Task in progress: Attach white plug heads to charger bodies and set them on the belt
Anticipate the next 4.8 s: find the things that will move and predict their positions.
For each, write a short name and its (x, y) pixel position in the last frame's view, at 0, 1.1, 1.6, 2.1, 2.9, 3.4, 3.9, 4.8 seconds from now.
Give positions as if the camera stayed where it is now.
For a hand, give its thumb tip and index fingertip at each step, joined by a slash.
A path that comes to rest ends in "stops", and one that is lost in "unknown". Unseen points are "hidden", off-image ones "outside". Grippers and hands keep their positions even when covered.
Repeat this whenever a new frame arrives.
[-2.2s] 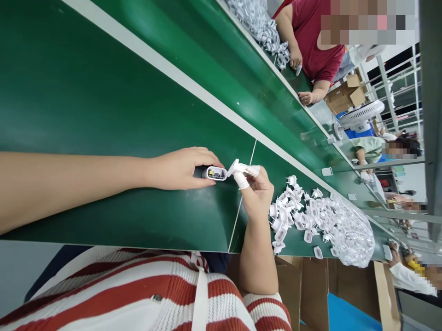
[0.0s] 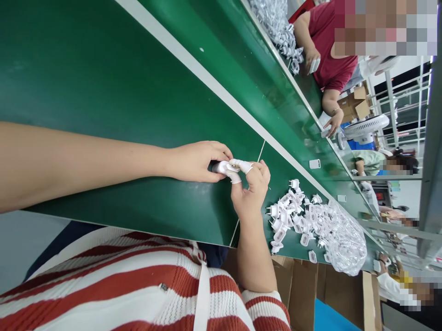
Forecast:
white charger body: (218, 167) (223, 170) (233, 160) (232, 161) (222, 150) (241, 79) (222, 55) (222, 55)
white two-pin plug head: (225, 167) (231, 173) (236, 143) (236, 150) (225, 147) (243, 72) (227, 41) (227, 41)
white charger body: (315, 164) (315, 164) (315, 164) (315, 164) (315, 164) (315, 164) (315, 164) (247, 202)
white two-pin plug head: hidden hidden hidden hidden hidden (274, 219) (288, 227) (277, 205)
left hand: (224, 175)/(228, 173) (229, 178)/(229, 173) (239, 166)/(237, 162) (237, 171)/(234, 161) (226, 161)/(224, 146) (247, 95)/(236, 82) (288, 143)/(276, 128) (229, 194)/(238, 168)
right hand: (234, 169)/(231, 163) (232, 169)/(232, 163) (223, 174)/(245, 152) (220, 174)/(241, 155) (270, 221)/(279, 214) (272, 225)/(267, 217) (280, 231)/(289, 218) (278, 204)/(285, 186)

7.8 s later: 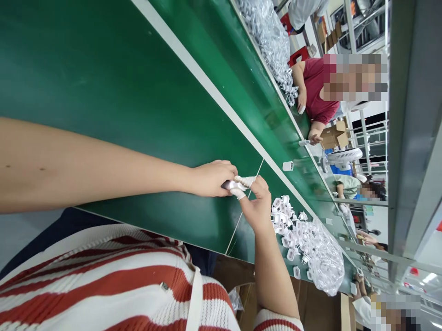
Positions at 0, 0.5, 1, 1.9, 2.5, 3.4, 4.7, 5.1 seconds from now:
white charger body: (228, 185) (226, 182) (261, 169) (277, 113) (277, 113) (277, 113) hidden hidden
white two-pin plug head: (234, 186) (234, 180) (272, 165) (284, 106) (284, 106) (284, 106) hidden hidden
white charger body: (288, 166) (288, 166) (288, 166) (288, 166) (255, 199) (238, 188) (235, 185) (235, 186)
white two-pin plug head: hidden hidden hidden (260, 196) (266, 199) (239, 185) stops
left hand: (229, 192)/(229, 189) (230, 193)/(229, 188) (250, 166)/(244, 154) (270, 153)/(270, 133) (239, 194)/(245, 180) (236, 192)/(233, 189) (234, 191)/(232, 189) (233, 190)/(232, 189)
right hand: (236, 186)/(236, 179) (235, 186)/(235, 182) (259, 218)/(265, 209) (259, 193)/(266, 188) (269, 196)/(262, 191) (245, 189)/(244, 184) (248, 190)/(240, 183) (241, 188)/(241, 180)

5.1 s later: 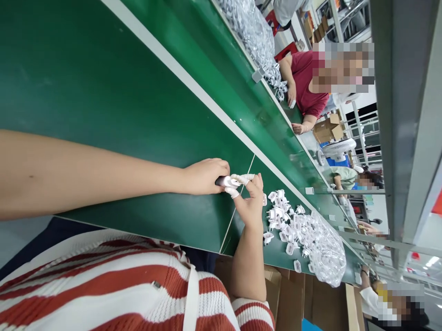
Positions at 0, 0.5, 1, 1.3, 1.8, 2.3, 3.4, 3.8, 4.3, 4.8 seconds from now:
white charger body: (222, 181) (221, 181) (222, 181) (236, 177) (245, 187) (246, 191) (252, 186) (261, 197) (250, 146) (227, 70)
white two-pin plug head: (229, 181) (224, 176) (230, 180) (247, 168) (264, 181) (262, 182) (262, 200) (284, 214) (264, 145) (234, 61)
left hand: (224, 187)/(223, 186) (223, 188)/(222, 185) (223, 187)/(223, 185) (236, 187)/(236, 179) (239, 179)/(236, 190) (235, 175)/(246, 192) (230, 186)/(245, 175) (224, 187)/(242, 175) (233, 138)/(226, 128) (220, 71)/(213, 59)
right hand: (231, 184)/(231, 176) (230, 182)/(228, 178) (225, 184)/(230, 174) (227, 192)/(245, 166) (228, 197)/(243, 172) (229, 198)/(243, 178) (241, 188)/(243, 169) (240, 183)/(238, 172) (255, 201)/(260, 188) (252, 192)/(250, 178)

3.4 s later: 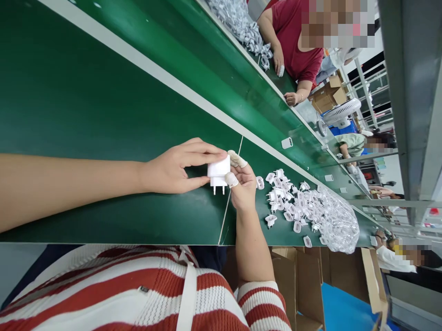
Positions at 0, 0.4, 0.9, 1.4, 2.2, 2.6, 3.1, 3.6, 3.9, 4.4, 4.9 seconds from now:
white charger body: (219, 166) (247, 182) (223, 119) (177, 23) outside outside outside hidden hidden hidden hidden
white two-pin plug head: (218, 181) (257, 195) (226, 109) (180, 6) outside outside outside hidden hidden hidden hidden
white charger body: (287, 143) (287, 143) (287, 143) (287, 143) (287, 143) (268, 120) (222, 180) (202, 170) (200, 169) stops
white two-pin plug head: hidden hidden hidden (243, 171) (250, 167) (257, 165) (238, 166) (210, 169) (208, 169) stops
left hand: (213, 173)/(229, 158) (209, 175)/(227, 159) (210, 118)/(203, 108) (179, 36)/(167, 21) (242, 122)/(242, 107) (263, 127)/(262, 118) (215, 175)/(219, 164) (211, 178)/(212, 174) (210, 178)/(211, 175) stops
right hand: (226, 173)/(229, 152) (224, 168)/(224, 156) (253, 185)/(257, 170) (248, 176)/(244, 162) (248, 166)/(251, 161) (258, 161)/(260, 159) (238, 166)/(240, 157) (216, 171)/(213, 164) stops

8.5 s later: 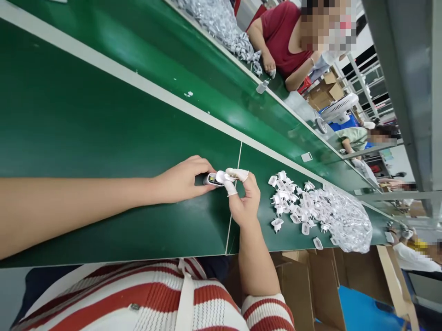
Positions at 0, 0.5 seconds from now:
right hand: (229, 180)/(226, 172) (223, 179)/(217, 171)

